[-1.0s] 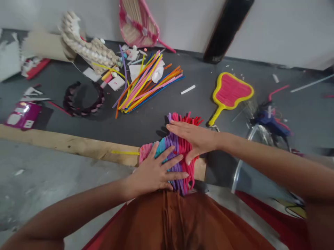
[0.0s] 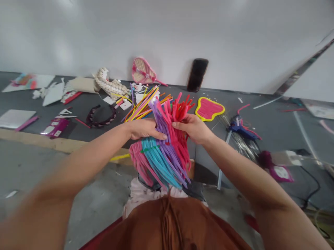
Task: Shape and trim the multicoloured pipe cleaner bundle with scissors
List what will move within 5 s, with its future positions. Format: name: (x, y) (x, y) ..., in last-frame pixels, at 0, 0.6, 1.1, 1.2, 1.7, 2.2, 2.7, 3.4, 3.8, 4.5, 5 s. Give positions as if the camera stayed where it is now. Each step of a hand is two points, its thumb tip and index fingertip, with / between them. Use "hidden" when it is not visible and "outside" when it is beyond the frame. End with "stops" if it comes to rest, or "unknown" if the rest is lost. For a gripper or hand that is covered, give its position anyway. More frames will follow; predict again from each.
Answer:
multicoloured pipe cleaner bundle: (163, 142) (159, 152) (180, 107) (160, 108) (162, 152) (159, 150) (161, 148) (161, 144) (161, 146) stops
left hand: (169, 141)/(172, 134) (167, 140)/(167, 142) (169, 101)/(170, 103) (170, 120)/(171, 119) (159, 169)/(167, 158) (157, 175)/(168, 164) (156, 173)/(170, 163) (157, 173)/(171, 168) (157, 180)/(170, 164) (159, 173)/(170, 166) (158, 172)/(170, 166)
right hand: (171, 127)/(170, 122) (175, 143)/(176, 142) (181, 97)/(170, 97) (179, 125)/(168, 122) (184, 172)/(173, 157) (169, 196)/(157, 188) (168, 180)/(159, 175) (166, 167)/(168, 170) (170, 186)/(165, 178) (166, 176)/(163, 176) (165, 170)/(166, 171)

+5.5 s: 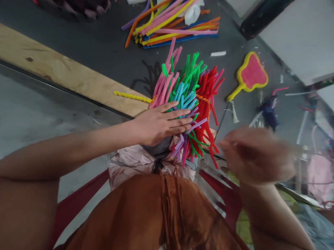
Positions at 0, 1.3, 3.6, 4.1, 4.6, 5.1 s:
multicoloured pipe cleaner bundle: (185, 104) (184, 105) (200, 116) (186, 114) (184, 109) (182, 109)
left hand: (166, 135)/(190, 130) (166, 133)/(186, 131) (189, 116)/(204, 109) (185, 136)/(188, 141) (172, 136)/(185, 136) (170, 136)/(186, 134)
right hand: (208, 137)/(205, 135) (189, 120)/(190, 122) (231, 132)/(239, 112) (200, 145)/(192, 142) (201, 150)/(190, 144) (180, 149)/(180, 140)

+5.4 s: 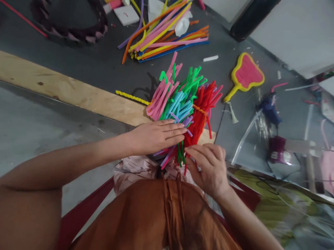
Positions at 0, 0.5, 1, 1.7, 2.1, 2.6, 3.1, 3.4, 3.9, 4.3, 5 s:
left hand: (171, 141)/(184, 139) (171, 143)/(181, 142) (169, 142)/(183, 143) (169, 142)/(182, 143) (171, 142)/(180, 142) (176, 144)/(184, 141) (179, 146)/(183, 144) (179, 146)/(181, 145) (179, 146)/(180, 145) (175, 146)/(177, 147) (174, 145)/(177, 147)
right hand: (183, 157)/(180, 150) (186, 151)/(183, 146) (186, 151)/(180, 151) (188, 154)/(178, 151) (195, 163)/(188, 158) (192, 149)/(185, 143) (189, 147)/(182, 144) (190, 148)/(184, 146) (189, 149)/(183, 146) (185, 147)/(179, 146) (189, 147)/(183, 148)

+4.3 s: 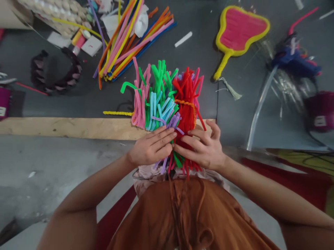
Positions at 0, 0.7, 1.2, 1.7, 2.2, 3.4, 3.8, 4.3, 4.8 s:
multicoloured pipe cleaner bundle: (166, 115) (167, 115) (167, 118) (166, 117) (165, 119) (167, 119) (165, 116) (168, 118) (164, 121)
left hand: (170, 148)/(172, 149) (170, 147)/(172, 149) (170, 147)/(174, 146) (170, 148)/(174, 146) (165, 144)/(177, 135) (154, 147)/(159, 125) (152, 133)/(152, 123) (156, 138)/(156, 124) (151, 117)/(148, 105)
right hand: (183, 146)/(174, 147) (184, 145)/(178, 148) (183, 147)/(177, 147) (183, 146)/(178, 148) (183, 147)/(177, 148) (181, 134)/(170, 131) (175, 128)/(162, 125) (171, 126)/(170, 115) (156, 132)/(156, 133)

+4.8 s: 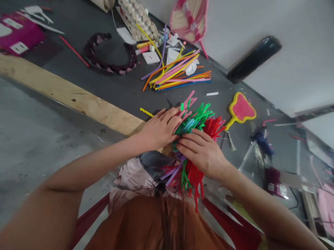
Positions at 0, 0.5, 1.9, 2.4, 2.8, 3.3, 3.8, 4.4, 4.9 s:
multicoloured pipe cleaner bundle: (189, 142) (190, 137) (193, 138) (191, 138) (189, 140) (189, 138) (201, 120) (221, 90) (232, 91)
left hand: (175, 133)/(179, 123) (182, 142)/(186, 131) (183, 147)/(187, 145) (181, 145)/(185, 145) (168, 160)/(190, 155) (182, 154)/(196, 153) unknown
right hand: (183, 149)/(177, 149) (184, 139)/(185, 140) (197, 156)/(189, 155) (191, 152)/(184, 152) (233, 155)/(226, 149) (231, 182)/(230, 177) (274, 168)/(261, 155) (257, 132)/(251, 129) (239, 112)/(226, 109)

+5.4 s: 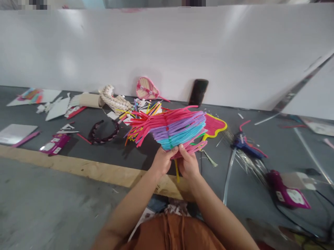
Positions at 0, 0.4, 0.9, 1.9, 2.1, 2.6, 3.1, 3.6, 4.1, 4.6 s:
multicoloured pipe cleaner bundle: (168, 129) (161, 130) (161, 131) (156, 130) (152, 129) (166, 134) (169, 134) (168, 134) (169, 134) (171, 140)
left hand: (180, 146)/(179, 140) (176, 148)/(175, 141) (176, 152)/(174, 146) (173, 152)/(168, 143) (171, 149)/(165, 144) (183, 157)/(178, 149) (179, 154)/(172, 146) (176, 154)/(169, 146) (178, 154)/(170, 146) (170, 141)/(168, 133)
right hand: (181, 144)/(179, 139) (185, 142)/(177, 145) (180, 147)/(181, 149) (175, 160)/(172, 146) (184, 155)/(182, 152) (184, 147)/(181, 146) (185, 148)/(183, 147) (180, 151)/(180, 151) (181, 151)/(180, 147) (181, 146)/(182, 142)

